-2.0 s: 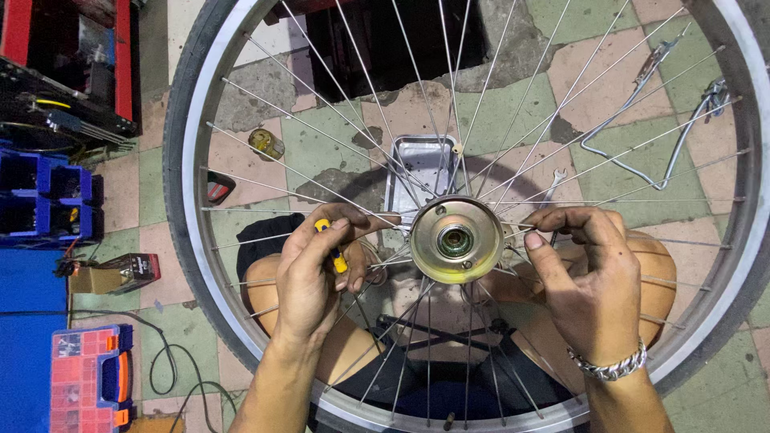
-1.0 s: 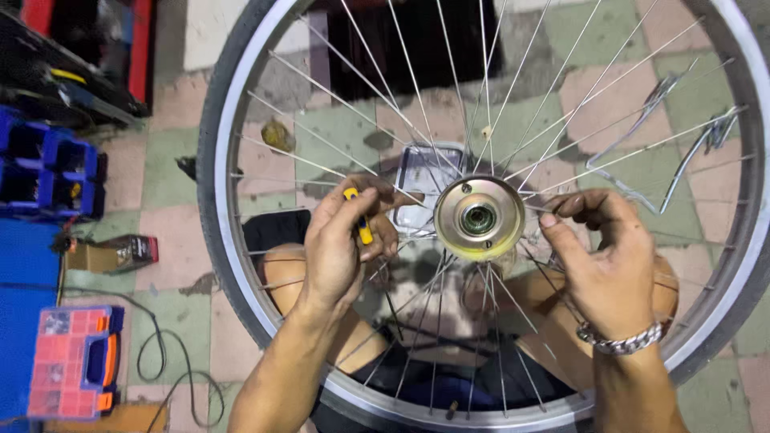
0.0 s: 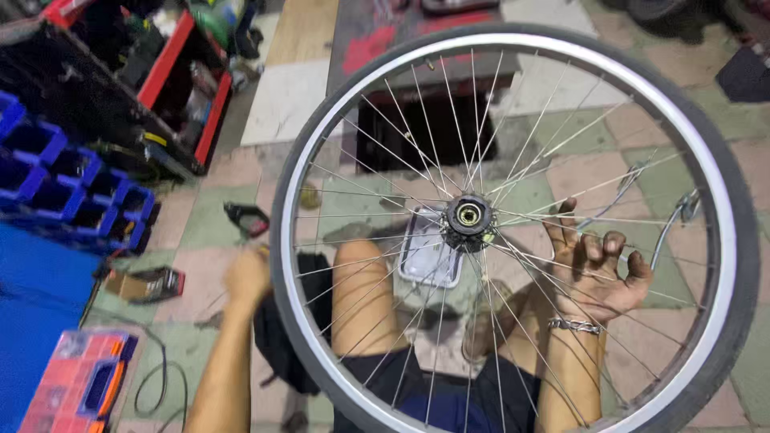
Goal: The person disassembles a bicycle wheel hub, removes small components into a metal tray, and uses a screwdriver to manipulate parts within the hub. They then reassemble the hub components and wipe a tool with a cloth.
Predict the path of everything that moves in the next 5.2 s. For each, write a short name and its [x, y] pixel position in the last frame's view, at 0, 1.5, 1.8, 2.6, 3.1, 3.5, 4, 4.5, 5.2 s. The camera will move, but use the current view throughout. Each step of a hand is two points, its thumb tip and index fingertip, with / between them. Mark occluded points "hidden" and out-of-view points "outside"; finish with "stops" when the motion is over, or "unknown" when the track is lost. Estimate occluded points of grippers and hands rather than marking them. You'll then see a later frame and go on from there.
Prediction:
spoked bicycle wheel: [481, 220] [464, 257] [468, 260] [476, 270] [442, 266] [438, 263] [445, 257] [458, 218] [468, 253]
yellow-handled screwdriver: [257, 248] [408, 283] [416, 288] [418, 303] [382, 301] [377, 295] [385, 288] [371, 131] [405, 181]
left hand: [268, 259]/[264, 257] [444, 283]/[421, 266] [449, 289]/[424, 272] [456, 297]/[431, 277] [417, 297]/[401, 273] [416, 294]/[396, 270] [424, 287]/[404, 266] [418, 203]/[401, 192] [465, 214]/[447, 214]
right hand: [638, 256]/[612, 251] [505, 259]/[511, 256] [510, 264]/[516, 259] [525, 277]/[534, 277] [485, 270]/[494, 268] [479, 266]/[488, 267] [482, 258]/[490, 258] [484, 292]/[496, 277] [450, 335]/[471, 308]

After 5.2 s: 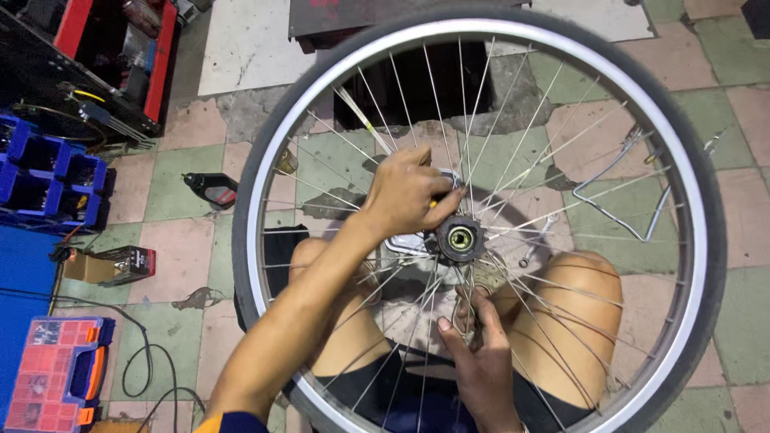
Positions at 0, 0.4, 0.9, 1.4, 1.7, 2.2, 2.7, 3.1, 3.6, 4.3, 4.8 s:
spoked bicycle wheel: [464, 236] [469, 251] [500, 249] [529, 249] [526, 247] [528, 246] [490, 259] [465, 241] [478, 261] [486, 264] [474, 238]
yellow-handled screwdriver: [391, 154] [387, 247] [391, 239] [386, 228] [393, 236] [399, 238] [411, 271] [329, 197] [344, 205] [348, 211] [303, 247]
left hand: [461, 193]/[441, 192] [417, 230]/[409, 224] [415, 214]/[412, 207] [416, 202]/[402, 209] [423, 218]/[409, 223] [428, 220]/[410, 229] [434, 253]/[417, 264] [405, 219]/[382, 234] [416, 234]/[395, 247] [424, 237]/[402, 247] [396, 269]/[380, 249]
right hand: [444, 325]/[466, 291] [455, 354]/[478, 298] [580, 240]/[580, 243] [621, 252]/[624, 264] [614, 250]/[616, 259] [616, 252]/[617, 260] [567, 240]/[575, 262] [543, 233]/[558, 267] [554, 267]/[569, 309] [556, 272]/[568, 303] [570, 294]/[601, 275]

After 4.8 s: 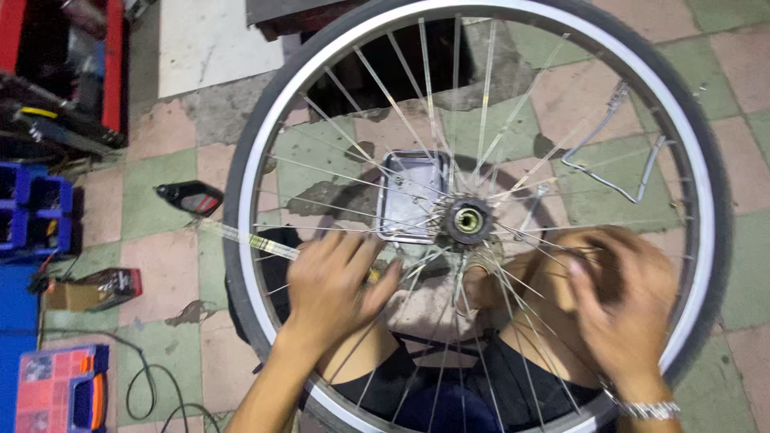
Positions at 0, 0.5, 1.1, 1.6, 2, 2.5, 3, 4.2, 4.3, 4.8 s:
spoked bicycle wheel: [469, 219] [460, 202] [414, 105] [387, 118] [365, 128] [337, 142] [337, 142] [337, 142] hidden hidden
yellow-handled screwdriver: [295, 254] [222, 301] [245, 157] [327, 198] [386, 228] [453, 262] [457, 261] [459, 256] [451, 255] [456, 267]
small metal ring: hidden hidden [418, 200] [418, 200] [418, 200] [418, 200] [418, 200] [428, 220] stops
left hand: [395, 264]/[376, 246] [251, 286]/[251, 299] [248, 91]/[259, 106] unknown
right hand: [575, 268]/[604, 245] [695, 278]/[684, 278] [568, 40]/[553, 56] unknown

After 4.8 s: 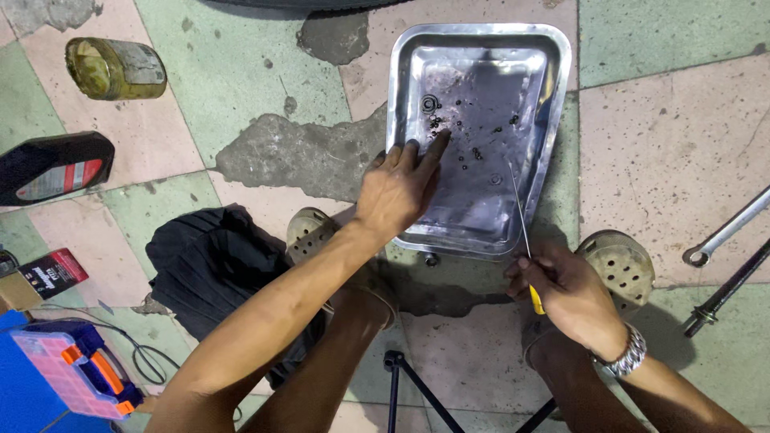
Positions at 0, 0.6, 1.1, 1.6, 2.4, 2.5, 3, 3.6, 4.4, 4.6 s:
left hand: [434, 170]/[443, 133] [436, 167]/[433, 126] [439, 161]/[439, 118] [431, 143]/[448, 99] [431, 182]/[461, 154] [435, 189]/[460, 162] [446, 198]/[472, 156] [455, 192]/[473, 153] [496, 155]/[510, 119] [458, 145]/[469, 116]

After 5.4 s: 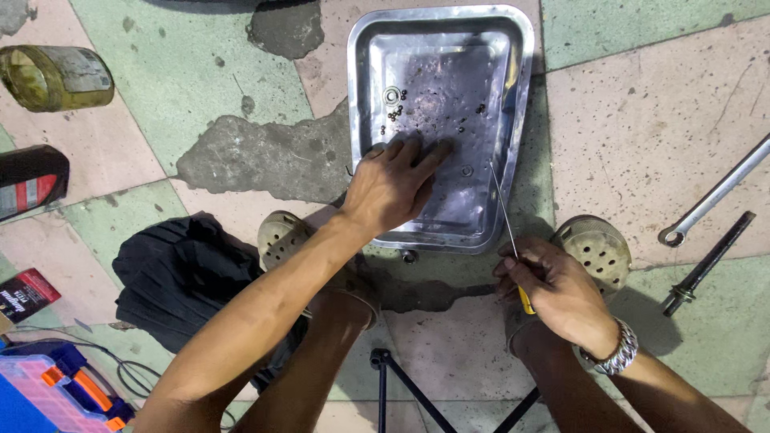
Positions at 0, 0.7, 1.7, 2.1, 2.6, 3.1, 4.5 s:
yellow-handled screwdriver: [511, 243] [514, 242] [497, 213] [512, 229] [582, 238] [638, 247] [592, 225]
rectangular metal tray: [438, 127] [438, 127] [438, 127] [438, 127] [436, 141] [504, 111] [513, 183]
left hand: [427, 180]/[445, 143] [454, 162]/[463, 120] [424, 131]/[435, 113] [419, 184]/[427, 164] [371, 168]/[350, 153] [425, 127]/[430, 116] outside
right hand: [509, 264]/[504, 258] [510, 264]/[504, 263] [496, 232]/[491, 225] [509, 247]/[505, 241] [571, 252]/[563, 245] [615, 248]/[615, 247] [584, 220]/[595, 203]

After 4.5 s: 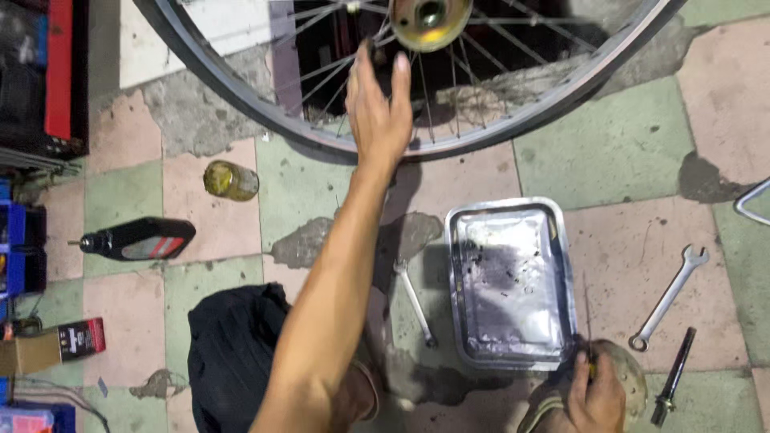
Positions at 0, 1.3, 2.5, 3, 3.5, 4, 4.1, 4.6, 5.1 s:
spoked bicycle wheel: [427, 22] outside outside outside outside outside outside outside outside
yellow-handled screwdriver: [591, 361] hidden outside outside outside outside outside outside hidden
left hand: [403, 71]/[365, 51] outside outside outside outside outside outside outside outside

